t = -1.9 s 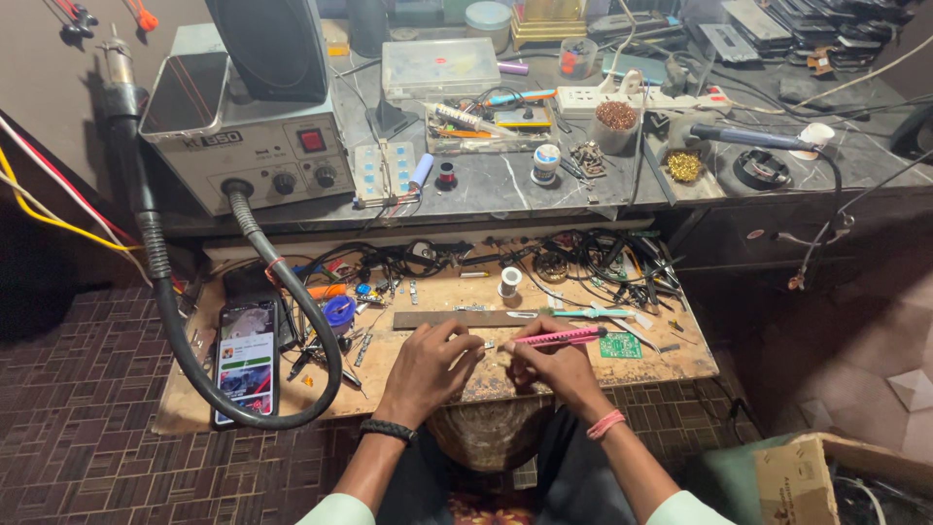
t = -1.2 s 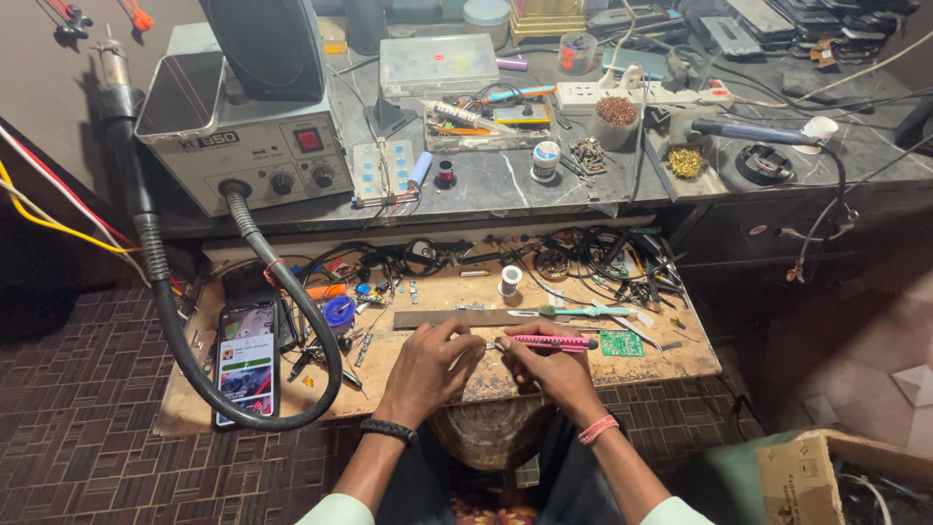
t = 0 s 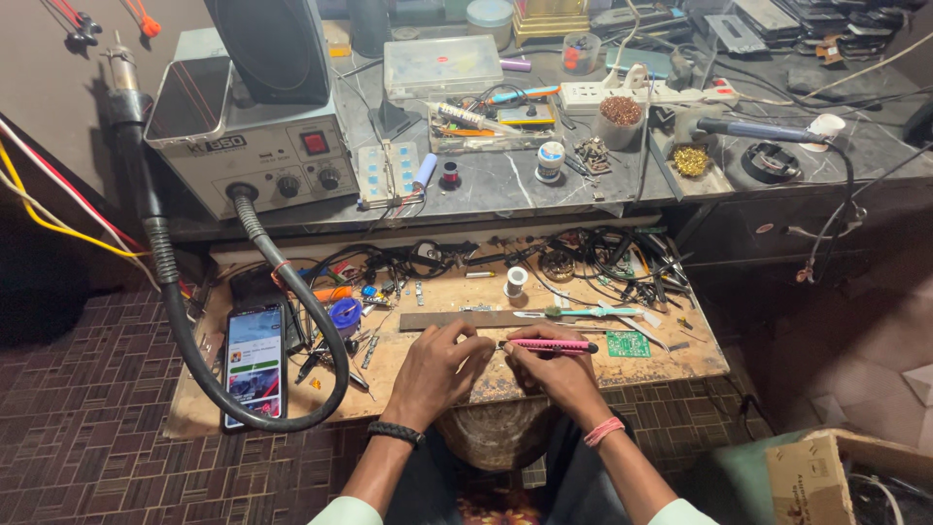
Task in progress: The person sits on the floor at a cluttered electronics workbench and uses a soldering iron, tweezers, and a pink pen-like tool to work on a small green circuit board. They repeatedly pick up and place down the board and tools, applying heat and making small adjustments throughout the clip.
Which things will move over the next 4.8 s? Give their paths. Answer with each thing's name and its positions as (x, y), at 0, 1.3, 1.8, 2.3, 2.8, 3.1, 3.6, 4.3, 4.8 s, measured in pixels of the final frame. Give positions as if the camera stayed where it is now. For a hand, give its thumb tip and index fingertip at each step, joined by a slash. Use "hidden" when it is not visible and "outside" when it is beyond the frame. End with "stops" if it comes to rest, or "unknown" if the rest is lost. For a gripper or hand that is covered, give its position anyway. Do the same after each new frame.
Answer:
small white circuit strip: (499, 344) (498, 344) (499, 346) (499, 345) (500, 344) (500, 343) (497, 348) (454, 297) (447, 293)
left hand: (485, 354)/(488, 344) (488, 355)/(488, 346) (487, 355)/(491, 344) (489, 356)/(491, 346) (488, 355)/(491, 344) (485, 355)/(491, 343) (489, 357)/(485, 339) (445, 307)/(446, 300) (462, 304)/(458, 297)

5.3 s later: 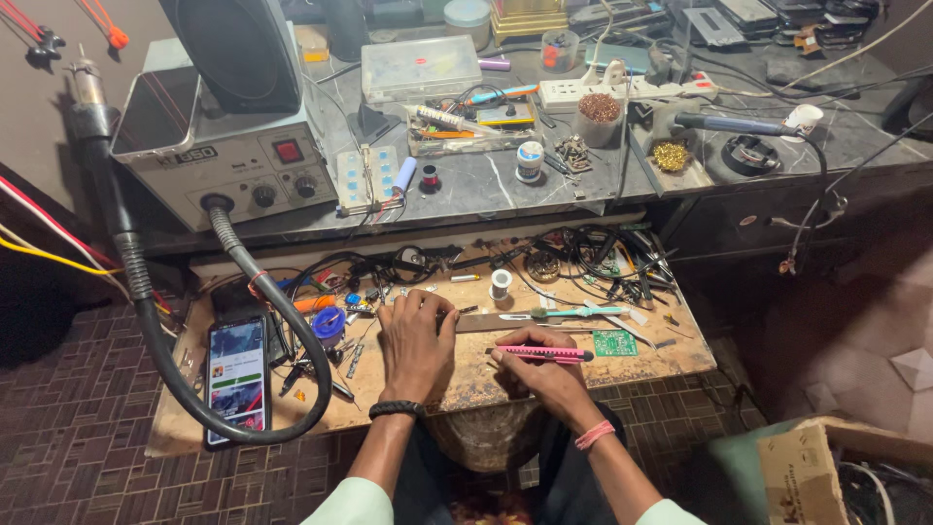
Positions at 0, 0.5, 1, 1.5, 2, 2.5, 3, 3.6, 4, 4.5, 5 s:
small white circuit strip: (466, 309) (467, 320) (479, 342) (485, 344) (484, 342) (479, 346) stops
left hand: (457, 313)/(448, 313) (456, 333)/(453, 325) (464, 353)/(465, 344) stops

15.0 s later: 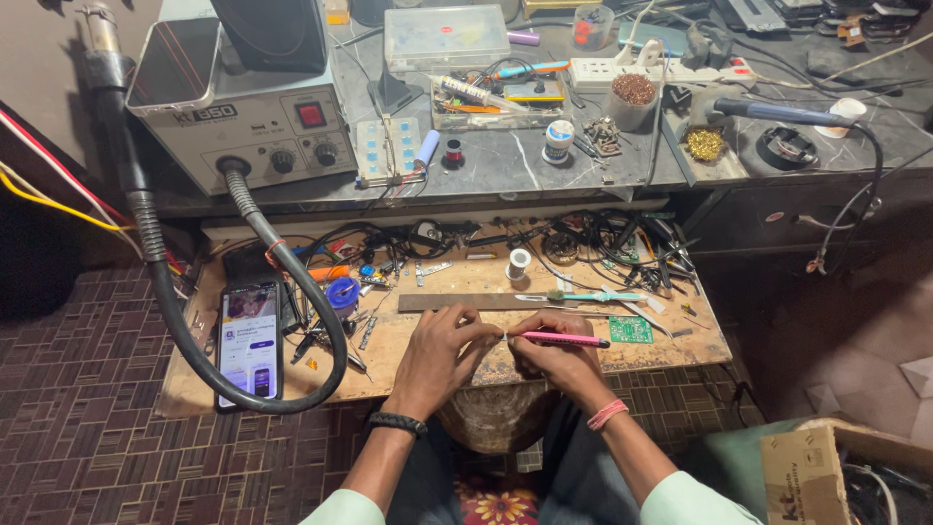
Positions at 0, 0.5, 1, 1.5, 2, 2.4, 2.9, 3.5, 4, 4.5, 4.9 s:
pink utility knife: (563, 338) (563, 337) (561, 334) (561, 336) (561, 336) (561, 336) (560, 337) (560, 339) (574, 331) (537, 315) (549, 313)
right hand: (515, 340)/(511, 336) (515, 339)/(511, 335) (513, 339)/(510, 334) (512, 338)/(511, 334) (514, 338)/(513, 333) (514, 339)/(511, 336) (513, 342)/(511, 338) (514, 334)/(513, 333) (536, 303)/(525, 315) (548, 321)/(563, 321) (587, 322)/(593, 320)

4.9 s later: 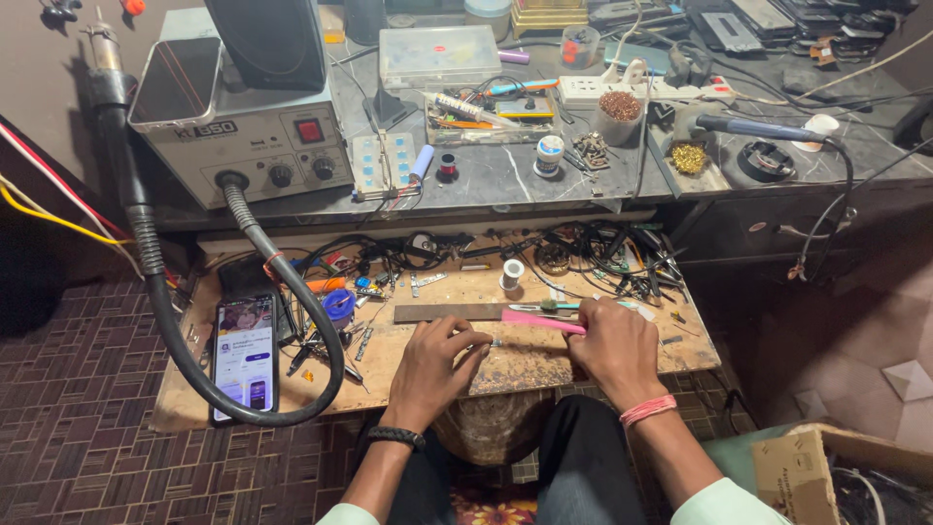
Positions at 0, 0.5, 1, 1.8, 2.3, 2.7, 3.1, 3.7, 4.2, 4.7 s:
pink utility knife: (544, 321) (585, 271) (601, 261) (593, 274) stops
metal tweezers: (577, 321) (577, 321) (577, 321) (577, 321) (550, 306) (584, 314) (575, 333) (567, 334) (554, 332) (552, 331)
left hand: (484, 353)/(485, 340) (484, 353)/(483, 341) (485, 352)/(484, 341) (485, 351)/(484, 339) (485, 351)/(484, 340) (485, 351)/(484, 339) (487, 352)/(486, 341) (482, 347)/(480, 321) (473, 349)/(470, 343) (477, 349)/(474, 341)
right hand: (580, 329)/(586, 327) (582, 309)/(602, 308) (596, 280)/(586, 287) (590, 329)/(597, 318) (565, 321)/(569, 309) (574, 320)/(578, 314) (556, 334)/(562, 330) (532, 345)/(528, 337) (519, 342)/(514, 330) (518, 342)/(512, 332)

